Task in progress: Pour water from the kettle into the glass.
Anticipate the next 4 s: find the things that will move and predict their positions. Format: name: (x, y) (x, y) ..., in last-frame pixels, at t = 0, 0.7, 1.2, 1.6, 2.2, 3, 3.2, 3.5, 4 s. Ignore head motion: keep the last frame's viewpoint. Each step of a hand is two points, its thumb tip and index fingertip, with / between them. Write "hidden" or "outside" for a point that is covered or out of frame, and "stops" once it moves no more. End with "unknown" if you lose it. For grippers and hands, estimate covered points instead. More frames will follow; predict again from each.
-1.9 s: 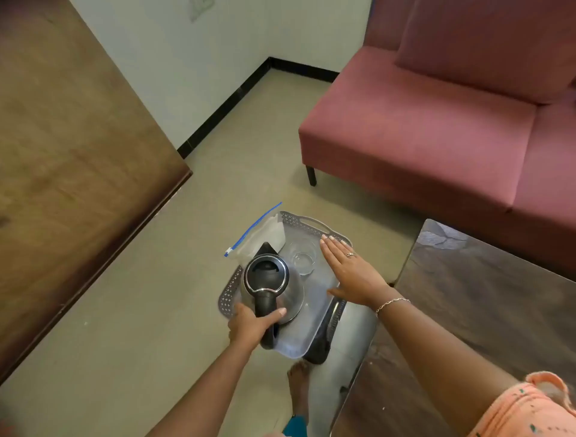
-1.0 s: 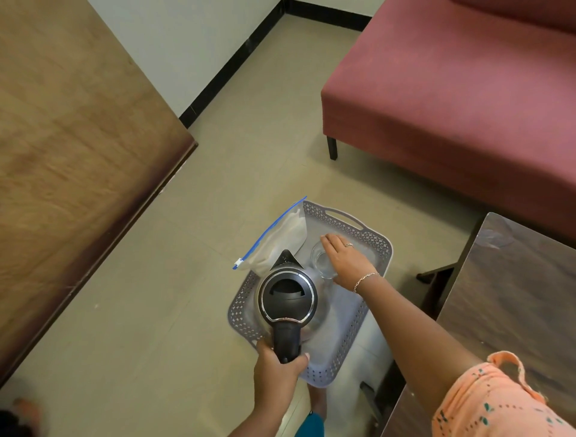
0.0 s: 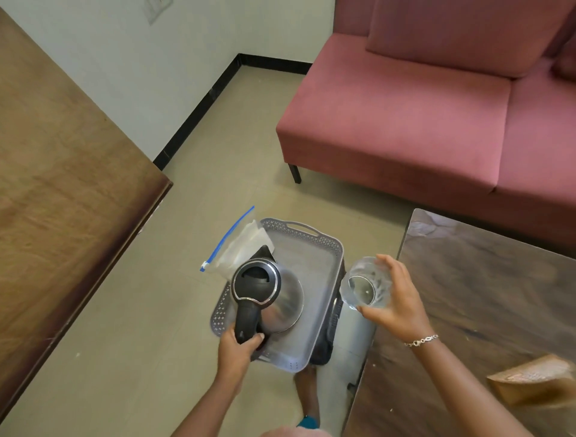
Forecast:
steel kettle with black handle: (266, 293) (323, 308) (410, 365) (452, 398) (529, 427) (532, 418) (532, 415) (535, 417) outside
clear drinking glass: (366, 285) (428, 313) (450, 319) (464, 336) (476, 346) (474, 347) (476, 347) stops
left hand: (269, 338)/(258, 330) (285, 348)/(281, 336) (340, 365)/(356, 353) (422, 380)/(413, 350) (516, 395)/(510, 376) (549, 374)/(543, 353) (550, 367)/(551, 351) (565, 373)/(556, 353) outside
right hand: (360, 309)/(376, 259) (434, 357)/(457, 290) (467, 377)/(502, 304) (488, 398)/(527, 328) (501, 406)/(539, 340) (497, 403)/(536, 338) (498, 403)/(538, 338) (502, 408)/(542, 343) (502, 412)/(546, 347)

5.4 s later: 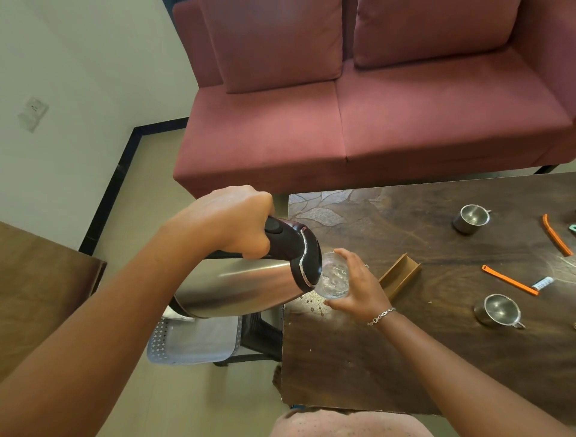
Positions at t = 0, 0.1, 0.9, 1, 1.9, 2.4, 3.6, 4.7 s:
steel kettle with black handle: (246, 274) (246, 274) (247, 271) (248, 271) (250, 272) (250, 273) (228, 268) (203, 297)
clear drinking glass: (332, 276) (332, 276) (336, 274) (337, 275) (338, 277) (337, 275) (316, 245) (250, 282)
left hand: (254, 246)/(255, 235) (255, 246)/(257, 234) (256, 242)/(261, 229) (257, 241)/(262, 227) (261, 245)/(268, 228) (261, 245)/(266, 230) (181, 279)/(190, 260) (175, 321)/(169, 316)
right hand: (322, 300)/(335, 248) (323, 301)/(335, 249) (326, 298)/(338, 247) (327, 299)/(339, 248) (328, 302)/(341, 250) (326, 301)/(339, 248) (305, 274)/(318, 220) (241, 311)/(251, 256)

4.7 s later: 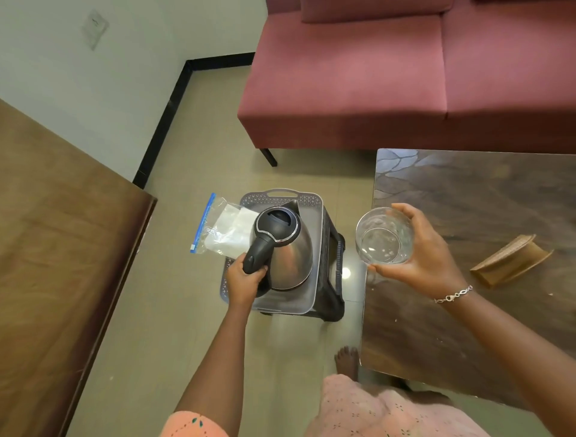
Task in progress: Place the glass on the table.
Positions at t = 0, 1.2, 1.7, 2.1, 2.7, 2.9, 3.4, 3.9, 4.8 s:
steel kettle with black handle: (280, 247) (273, 255) (270, 262) stops
clear drinking glass: (383, 238) (371, 239) (410, 235) (531, 227) outside outside (566, 183) (562, 186) (563, 188)
left hand: (269, 267)/(261, 261) (253, 284)/(237, 274) (309, 209)/(294, 203) (509, 179)/(498, 199) outside outside (566, 151)/(554, 167) (575, 151)/(551, 172) (539, 203)/(505, 182)
right hand: (369, 270)/(388, 207) (354, 268)/(377, 210) (388, 265)/(423, 201) (511, 255)/(550, 190) outside outside (554, 200)/(575, 165) (550, 203)/(571, 168) (565, 211)/outside

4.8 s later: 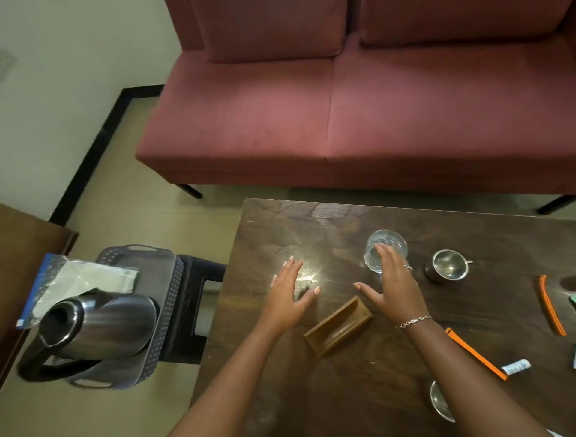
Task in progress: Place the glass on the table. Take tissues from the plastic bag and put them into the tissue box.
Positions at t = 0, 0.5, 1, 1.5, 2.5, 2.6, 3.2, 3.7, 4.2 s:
clear plastic bag with blue zip: (74, 284) (74, 284) (74, 284) (109, 286) (102, 254) (108, 252) (206, 271) (271, 294) (290, 313)
left hand: (318, 283)/(301, 255) (176, 299)/(167, 273) (7, 289)/(4, 279) (38, 304)/(26, 300) outside outside/(0, 251) (75, 281)/(75, 270) (190, 301)/(198, 303) (255, 318)/(258, 309)
right hand: (355, 287)/(376, 247) (221, 300)/(237, 256) (101, 277)/(104, 248) (93, 277)/(89, 255) (71, 258)/(46, 239) (57, 246)/(30, 227) (168, 247)/(162, 250) (259, 294)/(266, 271) (256, 316)/(256, 302)

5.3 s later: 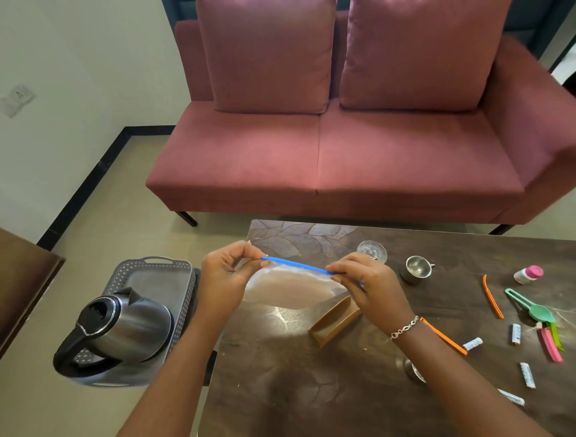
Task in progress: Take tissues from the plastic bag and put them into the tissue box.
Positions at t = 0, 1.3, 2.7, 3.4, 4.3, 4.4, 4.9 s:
clear plastic bag with blue zip: (292, 284) (293, 319) (303, 324) (295, 324) (284, 339) (286, 339) (296, 364)
left hand: (269, 260)/(269, 261) (289, 308)/(292, 308) (278, 319)/(288, 310) (269, 320)/(286, 307) (274, 325)/(293, 319) (274, 325)/(293, 317) (288, 325)/(304, 319)
right hand: (332, 275)/(327, 272) (293, 312)/(287, 313) (313, 339)/(315, 332) (310, 317)/(302, 328) (302, 337)/(312, 351) (302, 336)/(313, 351) (317, 319)/(316, 331)

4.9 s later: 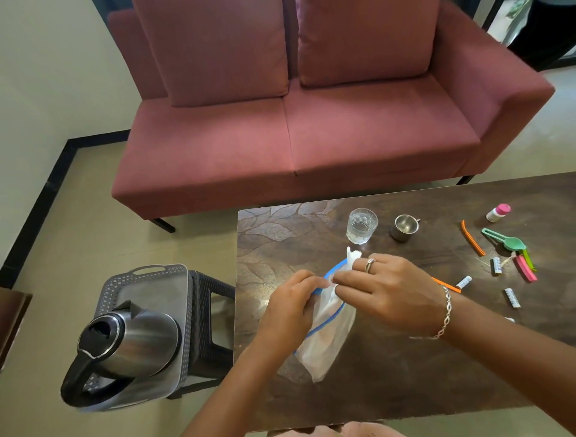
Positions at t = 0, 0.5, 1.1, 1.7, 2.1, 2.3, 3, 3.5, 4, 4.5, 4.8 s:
clear plastic bag with blue zip: (326, 329) (323, 306) (333, 304) (293, 360) (283, 346) (284, 340) (287, 344) stops
white paper tissue: (340, 284) (390, 246) (362, 263) (339, 344) (311, 317) (290, 293) (303, 288) (309, 283) (314, 273) (324, 264) (326, 266)
left hand: (314, 293)/(327, 285) (316, 291)/(330, 286) (304, 292)/(326, 294) (270, 345)/(277, 341) (259, 311)/(267, 312) (258, 302)/(266, 302) (288, 303)/(279, 274) (281, 285)/(283, 280) (275, 273)/(264, 261) (282, 270)/(285, 260) (284, 263)/(286, 263)
right hand: (346, 277)/(346, 289) (424, 183)/(414, 185) (370, 288)/(367, 269) (314, 330)/(310, 327) (296, 302)/(294, 301) (302, 289)/(297, 287) (300, 271)/(290, 273) (353, 282)/(345, 254) (364, 272)/(366, 265) (372, 262)/(371, 254) (377, 258)/(380, 256)

